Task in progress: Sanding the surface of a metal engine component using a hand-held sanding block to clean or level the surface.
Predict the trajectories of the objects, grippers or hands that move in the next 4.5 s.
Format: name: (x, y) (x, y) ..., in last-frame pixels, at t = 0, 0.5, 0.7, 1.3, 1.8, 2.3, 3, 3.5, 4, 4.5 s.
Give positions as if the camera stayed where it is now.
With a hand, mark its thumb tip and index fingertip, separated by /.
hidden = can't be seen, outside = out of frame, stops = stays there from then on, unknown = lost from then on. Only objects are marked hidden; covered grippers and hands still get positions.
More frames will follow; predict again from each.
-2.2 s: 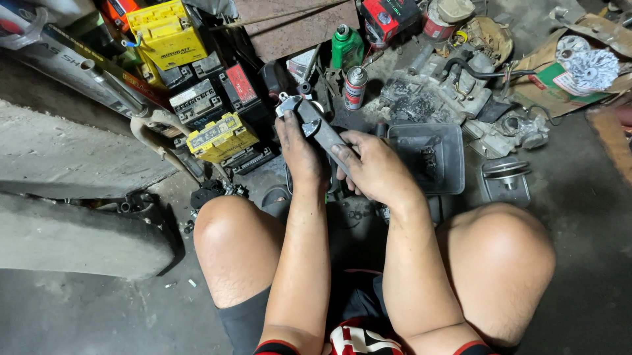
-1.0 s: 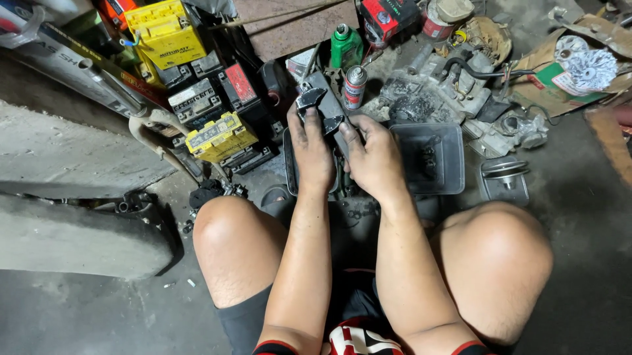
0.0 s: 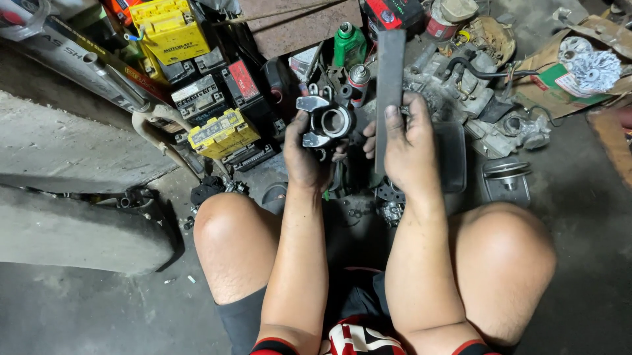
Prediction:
black and silver metal caliper housing: (329, 121) (352, 130) (354, 129) (335, 125) (334, 124) (333, 126) (312, 123) (301, 122) stops
long flat gray sanding block: (388, 99) (399, 91) (398, 92) (407, 92) (411, 89) (376, 100) (356, 99) (328, 131) (327, 137) (319, 129)
left hand: (300, 112)/(314, 103) (335, 125)/(348, 103) (343, 130)/(358, 105) (314, 120)/(325, 103) (305, 123)/(333, 109) (301, 125)/(323, 109) (273, 114)/(301, 101) (262, 115)/(289, 101) (266, 114)/(284, 104) (272, 112)/(287, 100)
right hand: (398, 106)/(389, 103) (363, 121)/(396, 97) (356, 129)/(396, 99) (374, 122)/(403, 96) (377, 111)/(393, 104) (330, 133)/(361, 101) (367, 122)/(362, 102) (344, 155)/(341, 133) (336, 154)/(327, 137) (330, 150)/(323, 135)

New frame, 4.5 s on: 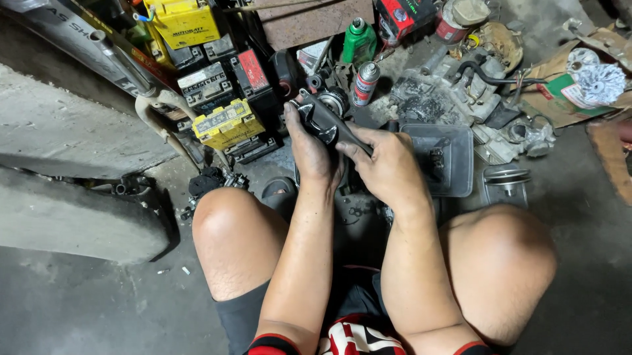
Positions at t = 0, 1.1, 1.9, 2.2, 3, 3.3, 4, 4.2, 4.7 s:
black and silver metal caliper housing: (319, 114) (313, 112) (325, 112) (328, 115) (317, 116) (310, 114) (331, 111) (341, 108) (365, 127)
long flat gray sanding block: (336, 122) (338, 136) (333, 118) (339, 114) (348, 121) (336, 129) (340, 112) (362, 113) (556, 79)
left hand: (287, 102)/(302, 90) (272, 102)/(295, 90) (295, 93)/(310, 94) (300, 92)/(301, 87) (281, 104)/(304, 95) (273, 111)/(301, 106) (303, 102)/(322, 97) (326, 95)/(336, 103) (347, 108)/(357, 99)
right hand: (346, 145)/(339, 129) (363, 150)/(350, 162) (352, 138)/(351, 164) (360, 135)/(358, 164) (368, 133)/(369, 169) (356, 147)/(359, 176) (362, 138)/(356, 158) (388, 131)/(379, 153) (475, 96)/(474, 92)

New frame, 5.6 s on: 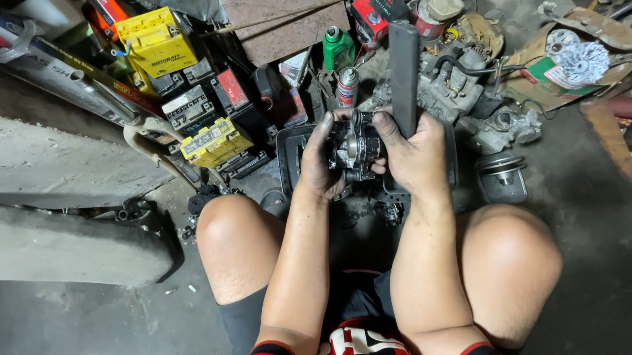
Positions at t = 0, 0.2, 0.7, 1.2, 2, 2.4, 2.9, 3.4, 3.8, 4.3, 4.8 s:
black and silver metal caliper housing: (354, 144) (361, 147) (359, 147) (357, 151) (353, 148) (335, 142) (314, 136) (312, 133) (325, 123) (324, 148) (311, 135)
long flat gray sanding block: (404, 87) (409, 88) (416, 83) (417, 85) (399, 93) (380, 83) (422, 69) (360, 88) (356, 87) (338, 122) (367, 82)
left hand: (328, 115)/(355, 109) (337, 118)/(353, 112) (343, 122)/(353, 116) (349, 119)/(355, 121) (342, 121)/(351, 122) (297, 110)/(335, 114) (261, 113)/(303, 114) (274, 111)/(296, 108) (293, 119)/(308, 99) (282, 104)/(330, 119) (281, 116)/(312, 90)
right hand: (376, 113)/(379, 119) (383, 113)/(385, 116) (381, 116)/(380, 110) (381, 115)/(382, 112) (371, 114)/(375, 108) (362, 112)/(362, 103) (391, 93)/(384, 88) (327, 131)/(344, 115) (332, 127)/(346, 106) (339, 152)/(344, 131) (343, 117)/(354, 115)

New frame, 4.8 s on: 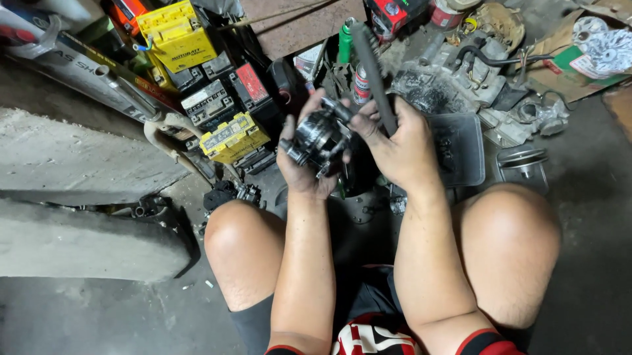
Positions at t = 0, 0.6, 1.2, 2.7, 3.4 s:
black and silver metal caliper housing: (318, 137) (339, 137) (343, 142) (321, 143) (319, 137)
long flat gray sanding block: (375, 83) (384, 97) (374, 90) (334, 131) (323, 119)
left hand: (288, 118)/(320, 91) (307, 127)/(321, 90) (323, 124)/(338, 94) (294, 120)/(307, 99) (293, 115)/(306, 95)
right hand: (350, 118)/(362, 116) (362, 119)/(368, 113) (358, 121)/(373, 110) (360, 141)/(359, 152) (345, 132)/(358, 153)

